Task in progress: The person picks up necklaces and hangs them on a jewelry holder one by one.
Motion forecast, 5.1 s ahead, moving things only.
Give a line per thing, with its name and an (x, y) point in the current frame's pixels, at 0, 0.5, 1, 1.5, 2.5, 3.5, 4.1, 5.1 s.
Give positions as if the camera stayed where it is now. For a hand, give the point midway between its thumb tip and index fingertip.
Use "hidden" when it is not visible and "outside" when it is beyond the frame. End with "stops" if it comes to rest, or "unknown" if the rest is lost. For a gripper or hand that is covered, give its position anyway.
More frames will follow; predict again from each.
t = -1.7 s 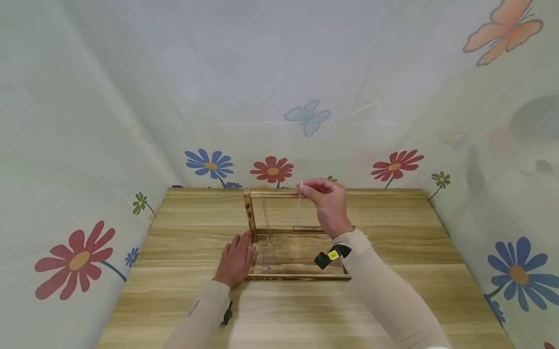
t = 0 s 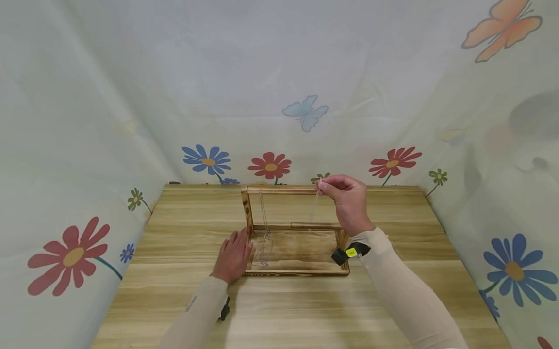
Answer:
thin pale chain necklace: (314, 204) (319, 205) (327, 203) (333, 206) (336, 207) (326, 207) (324, 206) (312, 209)
right hand: (313, 181) (319, 181) (328, 180) (333, 182) (338, 181) (327, 181) (323, 182) (311, 185)

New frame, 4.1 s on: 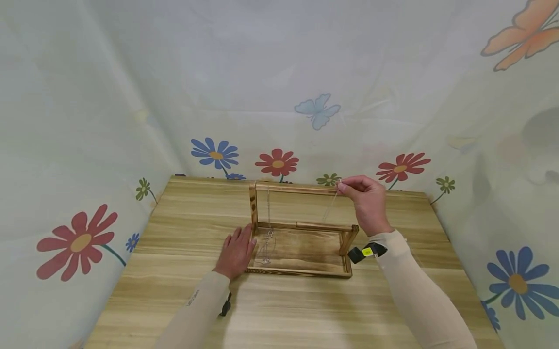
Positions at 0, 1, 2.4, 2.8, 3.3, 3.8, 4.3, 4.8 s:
thin pale chain necklace: (331, 207) (320, 209) (298, 208) (296, 208) (292, 209) (290, 210) stops
right hand: (332, 182) (320, 184) (297, 185) (292, 187) (288, 190) (289, 195) (292, 207) (280, 232)

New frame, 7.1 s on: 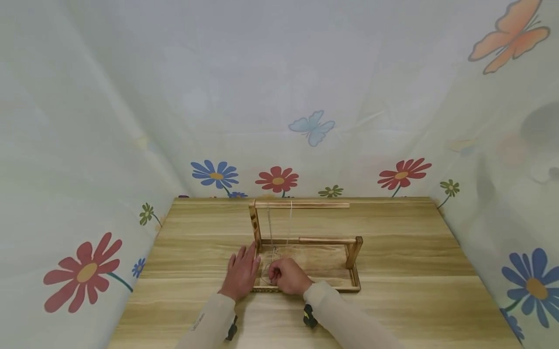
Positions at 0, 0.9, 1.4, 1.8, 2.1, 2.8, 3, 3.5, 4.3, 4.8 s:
dark chain necklace with pendant: (272, 268) (275, 269) (278, 266) (282, 258) (286, 257) (291, 245) (289, 244) (291, 239) (293, 229) (301, 224)
right hand: (269, 276) (267, 262) (268, 247) (274, 234) (277, 228) (284, 218) (285, 217) (288, 211) (290, 201) (300, 195)

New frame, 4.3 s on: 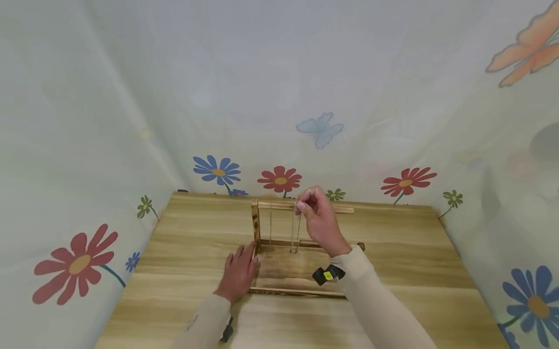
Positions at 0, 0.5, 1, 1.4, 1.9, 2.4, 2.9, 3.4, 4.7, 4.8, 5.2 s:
dark chain necklace with pendant: (296, 232) (304, 227) (317, 226) (327, 224) (339, 223) (350, 225) (354, 225) (356, 224) (341, 223) (339, 223) (331, 222)
right hand: (294, 202) (304, 197) (317, 196) (330, 195) (346, 194) (357, 195) (364, 195) (366, 193) (350, 198) (349, 198) (341, 198)

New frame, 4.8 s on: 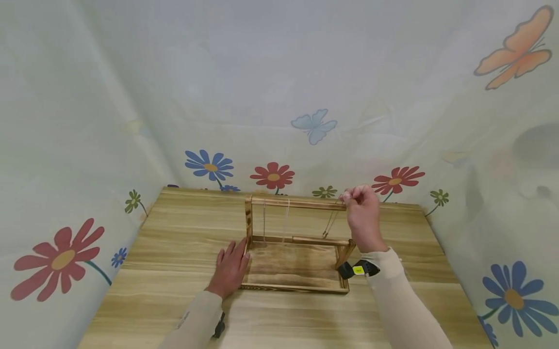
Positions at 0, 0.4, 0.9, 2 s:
dark chain necklace with pendant: (333, 219) (324, 218) (321, 218) (312, 220)
right hand: (342, 195) (335, 195) (329, 196) (321, 201)

